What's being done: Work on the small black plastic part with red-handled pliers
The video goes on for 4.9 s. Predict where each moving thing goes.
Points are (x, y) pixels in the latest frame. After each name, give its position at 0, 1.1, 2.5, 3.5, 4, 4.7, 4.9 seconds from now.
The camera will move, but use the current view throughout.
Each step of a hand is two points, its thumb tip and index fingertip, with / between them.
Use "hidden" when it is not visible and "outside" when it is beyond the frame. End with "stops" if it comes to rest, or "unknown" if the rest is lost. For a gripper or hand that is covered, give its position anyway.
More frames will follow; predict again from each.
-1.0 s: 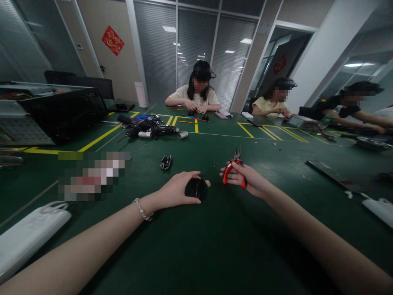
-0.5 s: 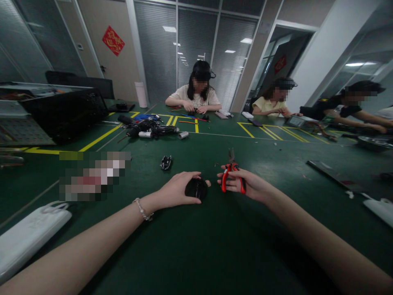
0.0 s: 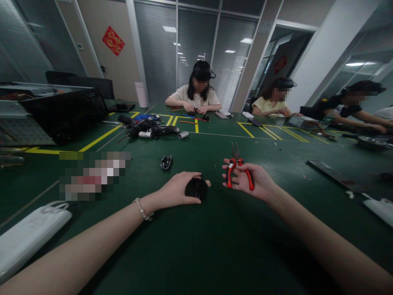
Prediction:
red-handled pliers: (236, 166) (221, 178) (214, 183) (213, 182) (212, 183) (214, 181) (215, 180)
right hand: (238, 167)/(228, 159) (228, 182)/(220, 167) (223, 185)/(216, 177) (222, 185)/(217, 177) stops

